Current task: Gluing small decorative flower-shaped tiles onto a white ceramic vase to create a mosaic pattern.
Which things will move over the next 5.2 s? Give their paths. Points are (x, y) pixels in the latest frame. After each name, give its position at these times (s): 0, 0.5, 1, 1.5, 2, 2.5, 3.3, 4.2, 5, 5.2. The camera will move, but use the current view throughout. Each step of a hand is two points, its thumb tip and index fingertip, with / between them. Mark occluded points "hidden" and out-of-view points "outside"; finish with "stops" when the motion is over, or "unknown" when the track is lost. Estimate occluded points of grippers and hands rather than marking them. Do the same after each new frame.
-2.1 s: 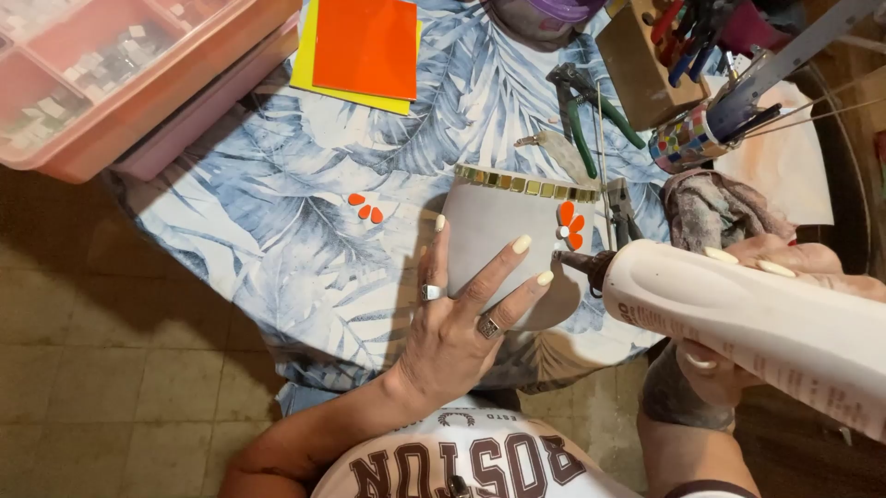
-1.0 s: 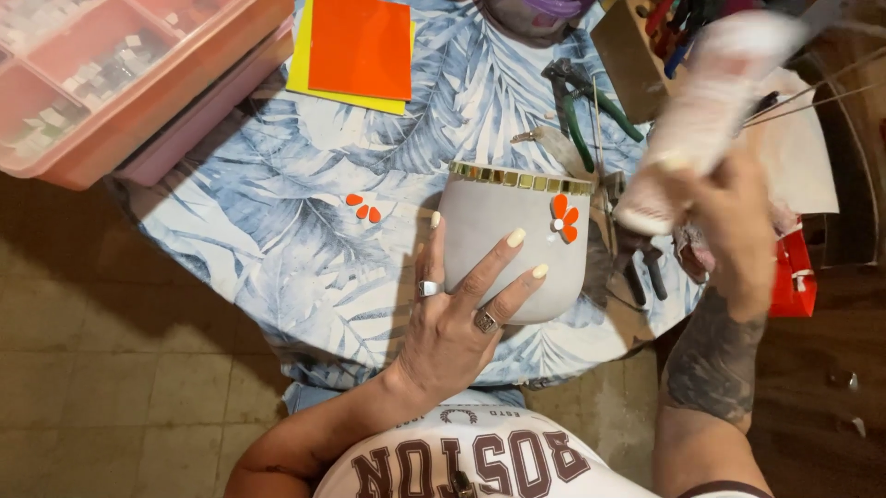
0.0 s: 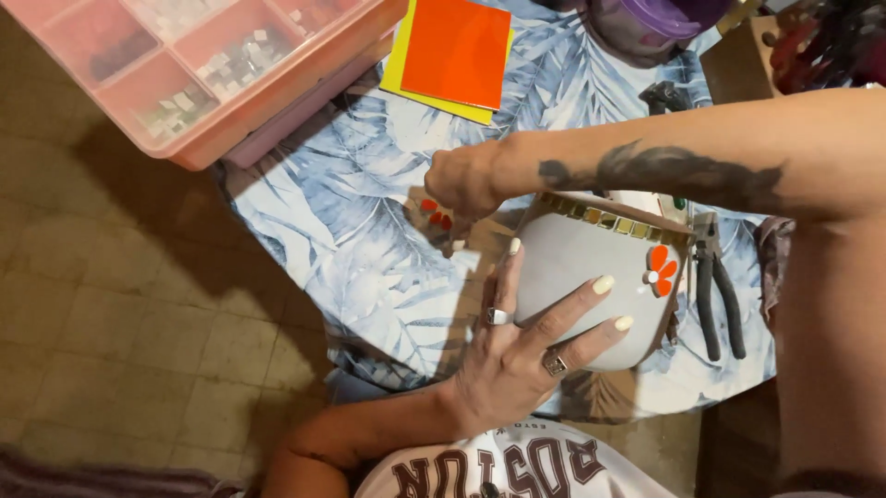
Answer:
white ceramic vase with gold tile rim: (598, 281) (602, 280) (609, 281) stops
orange petal-shaped tile: (446, 221) (445, 221) (440, 217) (529, 249) (679, 302) (671, 293) (668, 291) (669, 294) (661, 294) (660, 293)
left hand: (559, 324)/(622, 321) (567, 321)/(623, 320) (581, 324)/(630, 317) (570, 330)/(634, 317) (572, 339)/(642, 321) (576, 339)/(641, 321) (574, 328)/(636, 323) (573, 327)/(639, 325) (566, 329)/(633, 325) (561, 330)/(633, 325)
right hand: (458, 235)/(474, 205) (455, 219)/(466, 203) (448, 235)/(450, 221) (699, 242)/(712, 229) (669, 313)/(692, 299) (669, 316)/(688, 302) (663, 306)/(680, 293) (667, 307)/(687, 296) stops

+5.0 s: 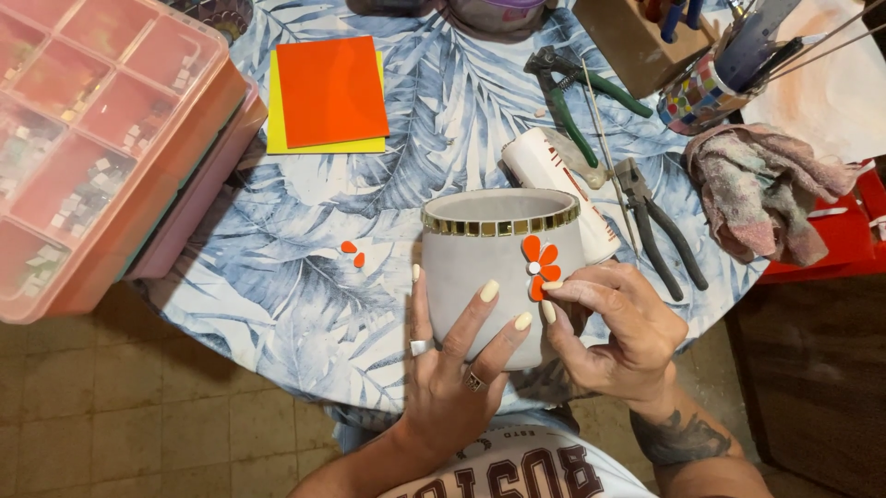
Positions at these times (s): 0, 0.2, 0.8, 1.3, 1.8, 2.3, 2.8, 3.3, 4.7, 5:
right hand: (557, 301)/(556, 284) (556, 299)/(555, 284) (550, 300)/(556, 285) (550, 301)/(555, 284) (553, 300)/(557, 284) (541, 312)/(539, 304) (543, 312)/(539, 301) (557, 306)/(550, 291) (565, 342)/(555, 325) (566, 331)/(561, 321)

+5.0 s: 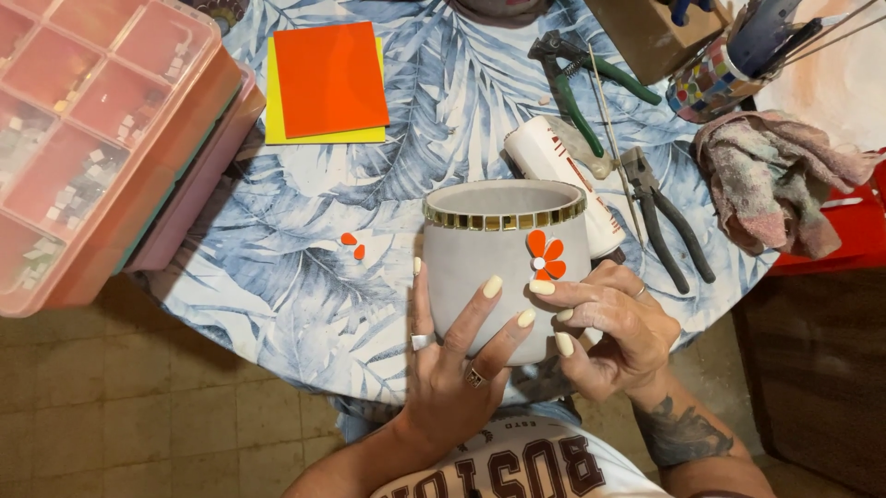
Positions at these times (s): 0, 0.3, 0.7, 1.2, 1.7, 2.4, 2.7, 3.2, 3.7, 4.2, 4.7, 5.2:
left hand: (485, 339)/(524, 323) (485, 335)/(524, 321) (483, 337)/(521, 321) (488, 334)/(523, 322) (487, 334)/(522, 321) (488, 338)/(523, 321) (488, 339)/(522, 323) (516, 338)/(528, 327) (525, 339)/(530, 327) (489, 342)/(525, 326) stops
right hand: (567, 327)/(561, 317) (560, 325)/(561, 318) (558, 319)/(559, 317) (557, 316)/(564, 317) (557, 313)/(564, 317) (556, 315)/(562, 317) (588, 336)/(596, 319) (576, 281)/(584, 270) (574, 281)/(582, 267) (590, 323)/(593, 311) (591, 321)/(592, 304) (605, 315)/(618, 299)

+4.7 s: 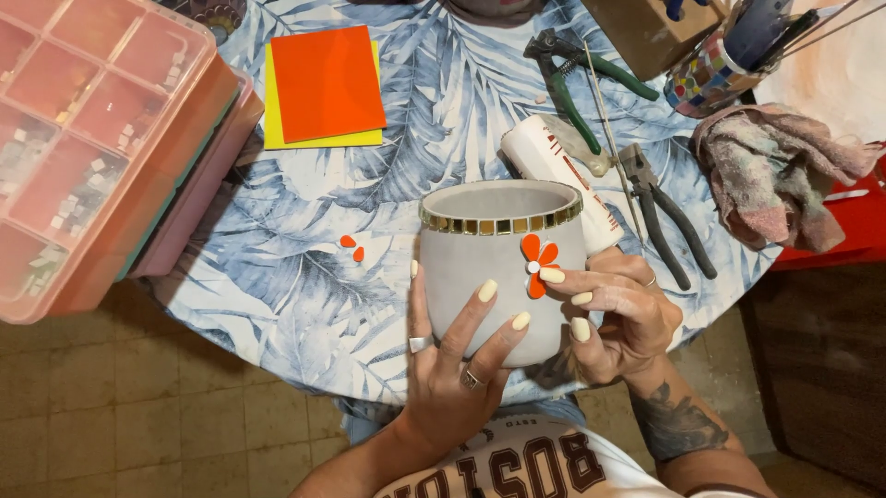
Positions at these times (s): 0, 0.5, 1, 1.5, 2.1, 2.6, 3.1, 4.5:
white glue bottle with black nozzle: (563, 180) (563, 180) (563, 180) (563, 180) (563, 180) (604, 155) (818, 195) (719, 180)
white ceramic vase with gold tile rim: (501, 274) (499, 275) (502, 275) (500, 277) (502, 280) (498, 290) (494, 291) (493, 302)
right hand: (583, 318)/(585, 302) (598, 312)/(610, 296) (582, 315)/(587, 292) (622, 294)/(621, 264) (585, 233)/(607, 197) (594, 223)/(628, 173) (850, 190)/outside (593, 286)/(624, 242)

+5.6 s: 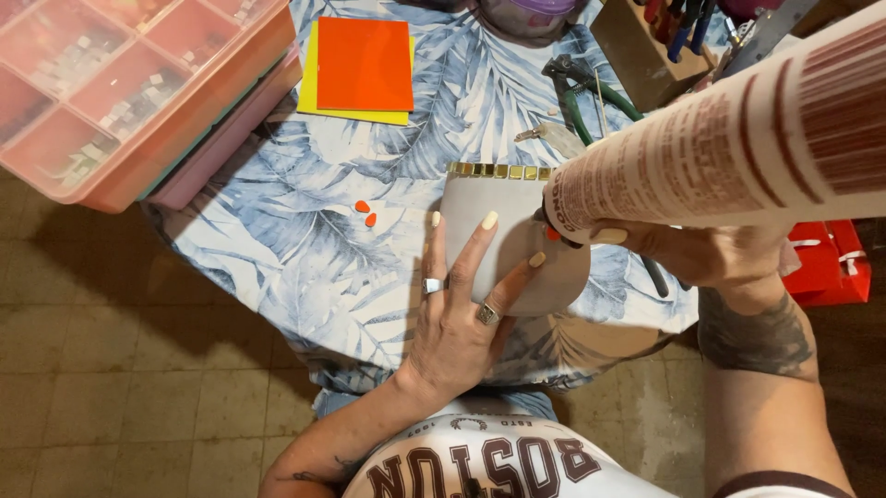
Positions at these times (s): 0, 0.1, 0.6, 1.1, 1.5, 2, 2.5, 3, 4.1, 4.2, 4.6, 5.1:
white glue bottle with black nozzle: (720, 152) (720, 154) (743, 144) (722, 142) (716, 141) (715, 138) (723, 139) (721, 139) (550, 191) stops
white ceramic vase with gold tile rim: (516, 239) (516, 238) (516, 241) (517, 242) (516, 243) (515, 243) (516, 243) (516, 243) (509, 238) (505, 239) (488, 245) (488, 238)
left hand: (508, 291)/(537, 258) (508, 290)/(536, 256) (487, 294)/(535, 261) (489, 290)/(534, 260) (499, 291)/(533, 262) (504, 292)/(534, 261) (494, 293)/(535, 262) (485, 296)/(533, 261) (518, 298)/(523, 265) (503, 293)/(521, 266) (477, 286)/(507, 264) (493, 284)/(505, 262)
right hand: (687, 218)/(610, 169) (635, 244)/(636, 159) (747, 188)/(711, 100) (598, 224)/(640, 169) (685, 239)/(631, 144) (713, 201)/(616, 144) (715, 191)/(613, 133) (612, 219)/(640, 129) (586, 141)/(593, 116) (525, 104)/(522, 78) (369, 218)/(351, 219) (360, 231)/(354, 223)

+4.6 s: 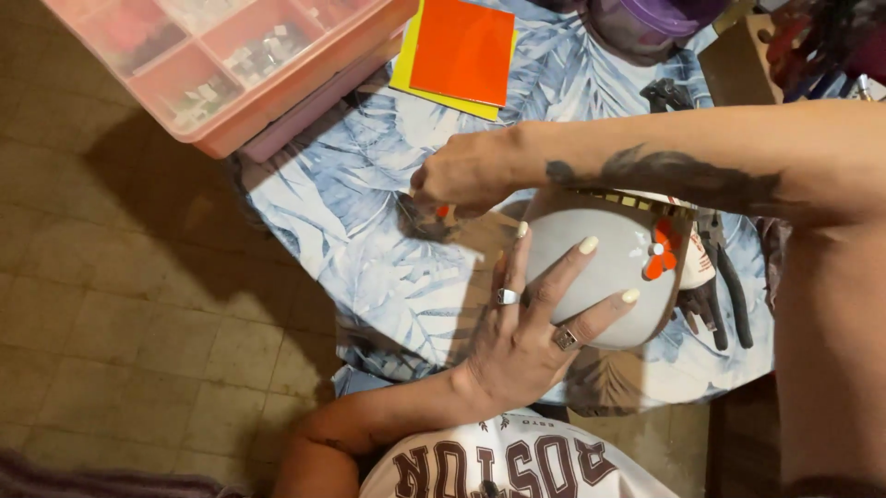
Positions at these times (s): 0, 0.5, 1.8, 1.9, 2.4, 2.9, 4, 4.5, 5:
white ceramic vase with gold tile rim: (604, 270) (605, 263) (608, 262) (608, 261) (616, 262) (622, 260) stops
orange petal-shaped tile: (442, 210) (440, 213) hidden hidden (647, 252) (642, 254) (645, 256) (651, 255) (652, 252)
left hand: (576, 308)/(628, 295) (594, 309)/(627, 293) (573, 327)/(626, 295) (571, 325)/(627, 296) (577, 321)/(642, 290) (604, 324)/(643, 294) (629, 340)/(646, 298) (630, 337)/(653, 295) (611, 331)/(652, 301)
right hand: (455, 210)/(436, 206) (439, 220)/(433, 210) (653, 264)/(657, 239) (652, 260)/(652, 237) (740, 252)/(716, 222) (636, 342)/(648, 259) (645, 351)/(641, 262) (659, 348)/(649, 259) (662, 348)/(666, 254)

